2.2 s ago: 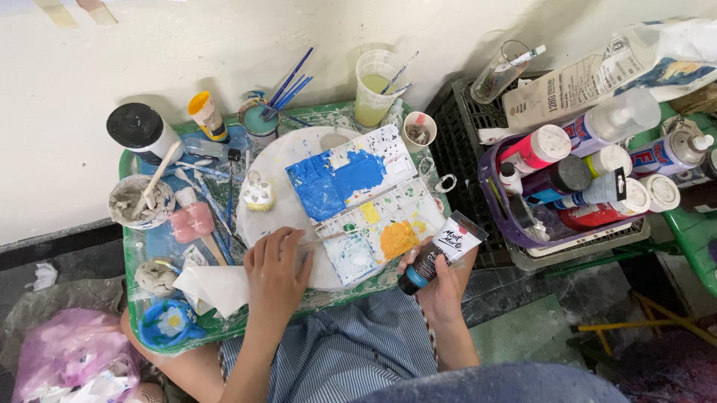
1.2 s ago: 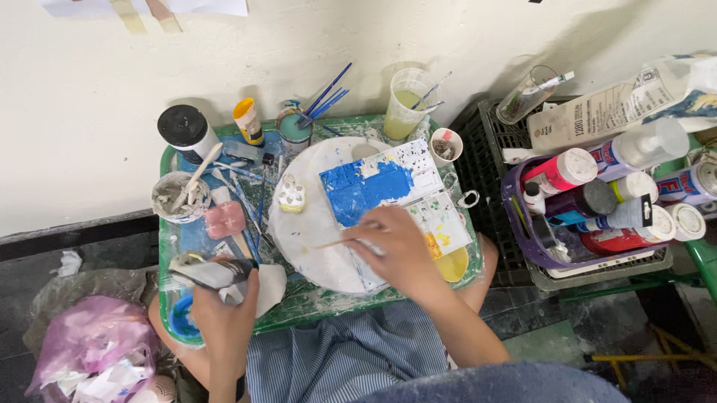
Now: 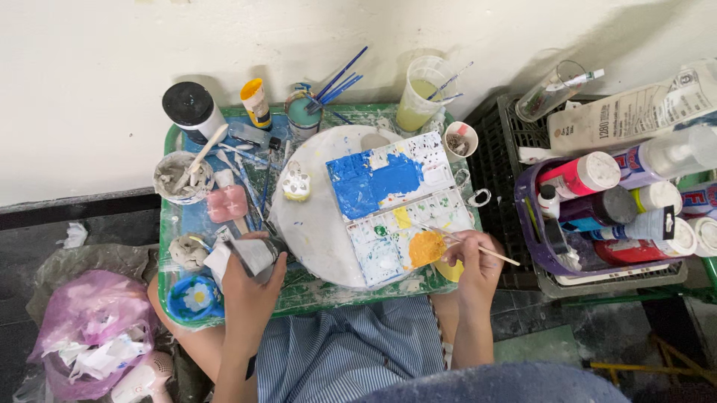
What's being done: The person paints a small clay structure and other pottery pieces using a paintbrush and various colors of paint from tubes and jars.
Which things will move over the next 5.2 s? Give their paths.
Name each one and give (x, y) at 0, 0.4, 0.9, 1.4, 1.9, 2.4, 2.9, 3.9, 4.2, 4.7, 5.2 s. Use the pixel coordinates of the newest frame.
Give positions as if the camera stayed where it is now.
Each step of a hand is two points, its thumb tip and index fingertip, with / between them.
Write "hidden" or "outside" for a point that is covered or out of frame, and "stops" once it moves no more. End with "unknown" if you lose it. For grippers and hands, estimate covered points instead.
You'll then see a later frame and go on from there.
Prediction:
black and white paint tube: (251, 253) (232, 270) (390, 285) (391, 303) (406, 295) (429, 298) (425, 294) (414, 216) (392, 213) (378, 215) (376, 208)
black tube cap: hidden (271, 271) (309, 297) (348, 322) (359, 309) (377, 307) (373, 303) (329, 272) stops
thin wooden paintbrush: (476, 246) (476, 252) (422, 285) (456, 300) (483, 289) (481, 275) (469, 265) (451, 209) (424, 204) (404, 202) (398, 194)
left hand: (282, 256)/(261, 238) (256, 267)/(254, 253) (366, 294)/(382, 266) (381, 332)/(374, 299) (362, 288)/(375, 305) (392, 323)/(395, 308) (390, 314)/(390, 309) (339, 277)/(339, 265) stops
right hand: (470, 240)/(462, 238) (463, 245)/(451, 242) (391, 291)/(414, 281) (424, 286)/(441, 292) (445, 279)/(469, 280) (452, 296)/(471, 277) (442, 298)/(463, 277) (413, 213)/(437, 209) (386, 210)/(414, 203) (370, 214)/(397, 204) (366, 206)/(391, 199)

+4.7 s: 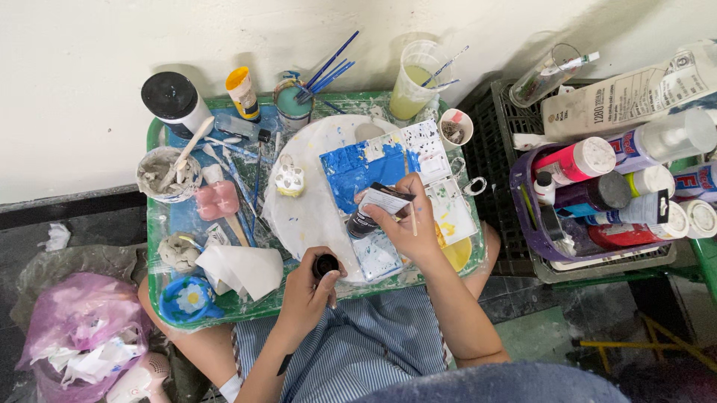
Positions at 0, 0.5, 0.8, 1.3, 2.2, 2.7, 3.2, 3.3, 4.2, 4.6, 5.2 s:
black and white paint tube: (376, 208) (374, 202) (374, 201) (374, 199) (368, 197) (366, 198) (386, 195) (379, 201) (365, 208) (411, 188) (442, 217)
black tube cap: (326, 265) (326, 265) (326, 265) (324, 264) (322, 265) (323, 267) (321, 266) (322, 266) (323, 266) (320, 265) (344, 252)
thin wooden paintbrush: (410, 197) (405, 190) (405, 188) (404, 185) (398, 183) (397, 183) (427, 185) (418, 192) (397, 193) (459, 194) (490, 221)
left hand: (335, 268)/(334, 257) (336, 269)/(335, 257) (337, 269)/(334, 257) (336, 268)/(334, 257) (333, 268)/(332, 258) (334, 269)/(332, 258) (332, 269)/(331, 257) (332, 269)/(331, 257) (333, 268)/(331, 258) (318, 268)/(328, 258) (352, 268)/(340, 238)
right hand: (368, 208)/(396, 197) (364, 200)/(390, 192) (363, 198)/(388, 189) (365, 193)/(387, 185) (359, 194)/(384, 182) (358, 194)/(381, 183) (384, 186)/(405, 177) (376, 195)/(401, 186) (355, 206)/(388, 195) (423, 172)/(423, 164) (475, 205)/(468, 194)

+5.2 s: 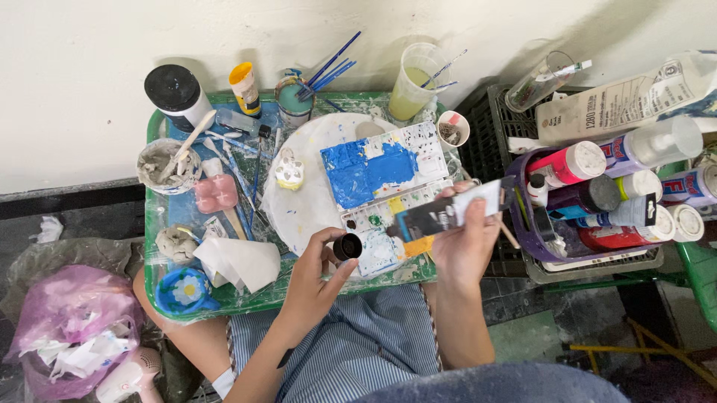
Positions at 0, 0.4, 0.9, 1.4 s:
black and white paint tube: (446, 213) (493, 223) (406, 206) (371, 211)
black tube cap: (347, 246) (349, 251) (329, 254) (330, 253)
thin wooden paintbrush: (493, 217) (532, 237) (449, 212) (406, 203)
left hand: (354, 262)/(343, 232) (356, 266)/(343, 237) (336, 267)/(321, 241) (337, 269)/(323, 241)
right hand: (479, 201)/(472, 191) (519, 219)/(530, 207) (405, 202)/(433, 198) (364, 212)/(394, 204)

